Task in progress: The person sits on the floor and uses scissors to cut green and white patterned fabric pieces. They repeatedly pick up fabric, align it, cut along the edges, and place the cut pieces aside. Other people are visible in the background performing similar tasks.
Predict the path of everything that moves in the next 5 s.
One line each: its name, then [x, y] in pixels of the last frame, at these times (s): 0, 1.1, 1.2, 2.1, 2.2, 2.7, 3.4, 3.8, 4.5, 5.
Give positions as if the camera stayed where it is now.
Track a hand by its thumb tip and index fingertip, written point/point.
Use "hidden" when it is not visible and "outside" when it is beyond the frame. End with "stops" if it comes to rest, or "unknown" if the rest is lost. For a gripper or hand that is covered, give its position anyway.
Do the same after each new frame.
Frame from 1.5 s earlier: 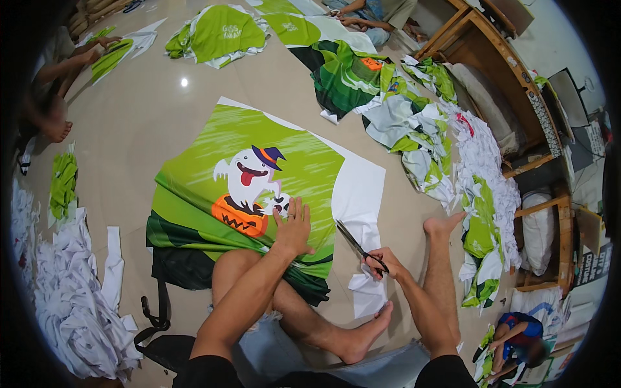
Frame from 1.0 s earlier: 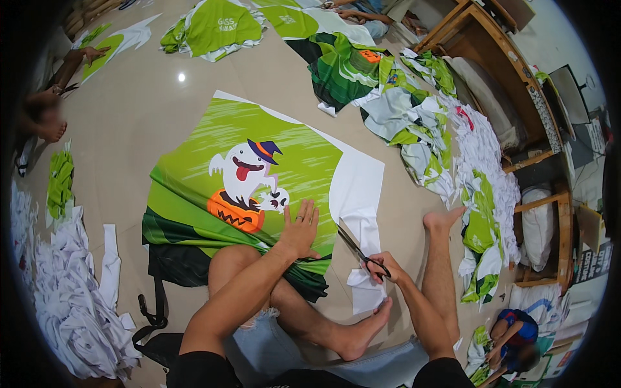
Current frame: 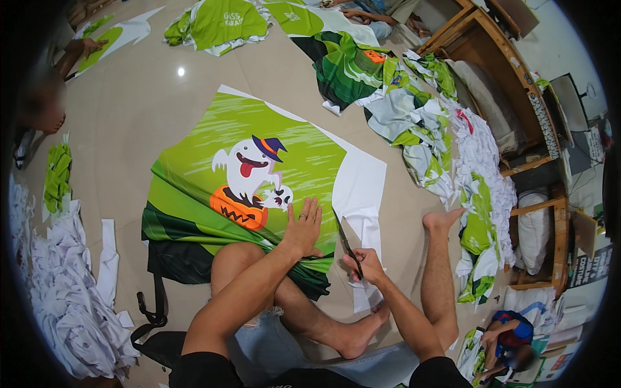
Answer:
black scissors: [348, 248] [333, 220] [333, 219] [331, 198] [332, 196] [334, 188] [366, 164] [375, 236] [526, 179] [420, 252]
large white fabric offcut: [363, 210] [363, 210] [363, 210] [363, 210] [363, 210] [363, 210] [360, 215] [370, 234] hidden hidden
right hand: [344, 255]/[349, 264] [330, 219]/[325, 235] [329, 218]/[325, 235] [330, 191]/[322, 210] [331, 191]/[323, 209] [334, 179]/[323, 198] [354, 167]/[358, 173] [371, 262]/[381, 244] [522, 183]/[518, 191] [421, 258]/[419, 259]

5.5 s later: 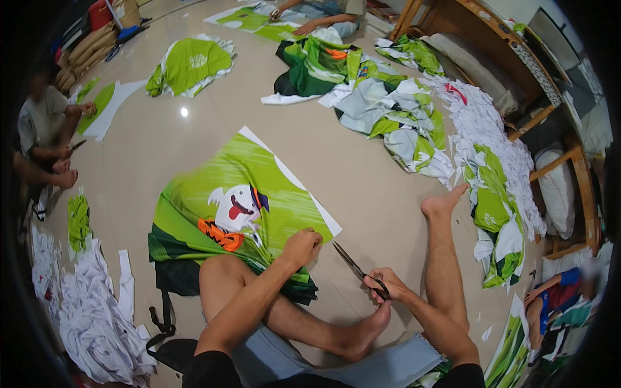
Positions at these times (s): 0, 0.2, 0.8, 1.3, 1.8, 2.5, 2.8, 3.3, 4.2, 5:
black scissors: [360, 272] [356, 265] [352, 256] [346, 247] [342, 240] [337, 231] [333, 227] [338, 221] [360, 238] [349, 237]
right hand: [364, 278]/[370, 285] [357, 273]/[362, 278] [351, 266]/[359, 269] [344, 257]/[355, 261] [337, 248]/[348, 252] [332, 237]/[343, 242] [330, 232]/[339, 239] [331, 230]/[342, 232] [366, 246]/[373, 247] [350, 245]/[359, 245]

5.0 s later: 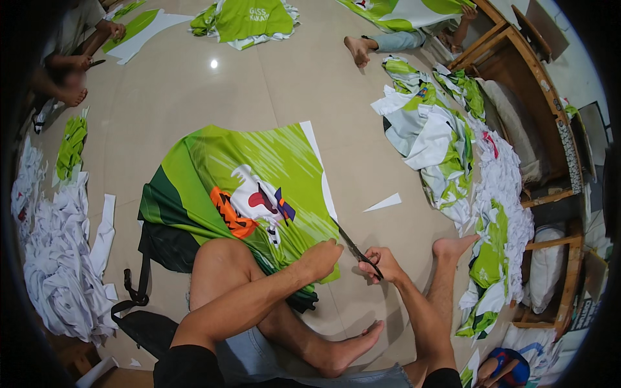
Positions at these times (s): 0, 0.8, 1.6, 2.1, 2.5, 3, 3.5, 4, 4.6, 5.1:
black scissors: [359, 253] [340, 244] [332, 227] [326, 219] [320, 213] [331, 203] [340, 204] [338, 196] [338, 194] [335, 187]
left hand: [328, 260]/[333, 255] [323, 259]/[326, 254] [309, 247]/[311, 244] [305, 249]/[308, 243] [302, 246]/[302, 242] [300, 245]/[302, 241] [313, 218]/[313, 214] stops
right hand: [359, 263]/[365, 264] [337, 249]/[344, 258] [327, 233]/[335, 244] [317, 222]/[325, 234] [311, 212]/[317, 226] [326, 207]/[328, 222] [340, 211]/[348, 221] [338, 203]/[346, 214] [337, 203]/[345, 211] [334, 194]/[342, 205]

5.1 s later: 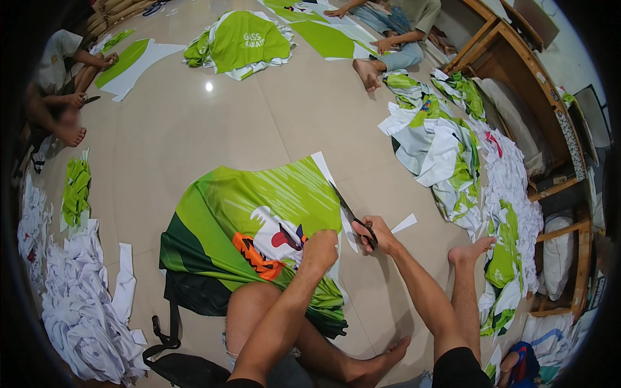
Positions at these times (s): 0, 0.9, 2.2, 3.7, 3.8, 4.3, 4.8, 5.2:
black scissors: [352, 216] [344, 204] [332, 186] [422, 253] [420, 257] [439, 275] [420, 253] [437, 260]
green ghost-print fabric panel: [267, 241] [267, 242] [268, 242] [263, 227] [263, 228] [276, 224] [271, 233] [269, 280]
left hand: [331, 247]/[333, 243] [332, 249]/[333, 244] [332, 248]/[333, 243] [231, 255]/[223, 219] [236, 243]/[235, 208] [274, 233]/[276, 210] [264, 232]/[264, 211] [354, 377]/[369, 372]
right hand: [353, 224]/[360, 232] [343, 212]/[354, 220] [329, 194]/[342, 199] [418, 263]/[423, 264] [415, 265]/[421, 267] [436, 281]/[441, 284] [419, 261]/[423, 261] [434, 268]/[438, 270]

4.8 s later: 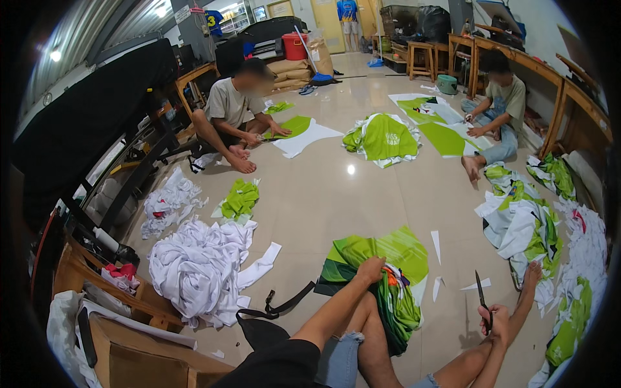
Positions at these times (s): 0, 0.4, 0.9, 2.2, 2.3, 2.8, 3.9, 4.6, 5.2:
black scissors: [483, 304] [497, 315] [497, 311] [496, 310] [496, 310] [489, 301] [531, 364] hidden hidden
green ghost-print fabric panel: [381, 274] [378, 265] [378, 265] [387, 277] [385, 277] [390, 277] [497, 337] hidden hidden
left hand: [377, 273]/[381, 259] [402, 300]/[411, 291] [404, 267]/[406, 247] [384, 293]/[395, 277] [387, 291]/[392, 279] [390, 254]/[395, 249] [497, 316]/[509, 299] [446, 277]/[449, 266] [435, 265]/[436, 256]
right hand: [480, 309]/[485, 313] [493, 320]/[496, 325] [497, 320]/[499, 324] [490, 320]/[493, 322] [490, 321]/[493, 322] [480, 315]/[486, 313] [515, 357]/[523, 350] unknown

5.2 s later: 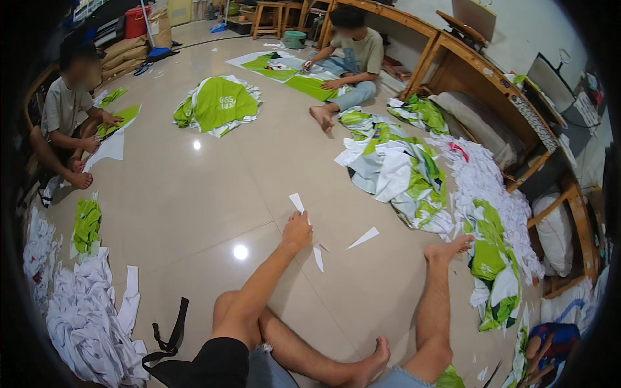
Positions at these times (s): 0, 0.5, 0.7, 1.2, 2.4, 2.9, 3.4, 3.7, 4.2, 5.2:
black scissors: [480, 372] [453, 315] [439, 288] [447, 291] [447, 300] [438, 313] [450, 319] [444, 325] [454, 324] [451, 307]
white triangular fabric scrap: [366, 237] [366, 237] [366, 237] [382, 233] [405, 230] hidden hidden hidden hidden hidden
long tapered white fabric scrap: [298, 204] [325, 246] hidden hidden hidden hidden hidden hidden hidden hidden
green and white untrimmed fabric piece: hidden hidden hidden hidden hidden hidden [446, 175] [446, 175] [438, 172] [289, 242]
left hand: [306, 227]/[304, 217] [321, 251]/[323, 248] [320, 264]/[321, 262] [355, 250]/[358, 246] [352, 247]/[355, 247] [317, 293]/[319, 293] [451, 166]/[450, 157] [404, 213]/[416, 194] [422, 194]/[419, 189] [266, 241]/[265, 231]

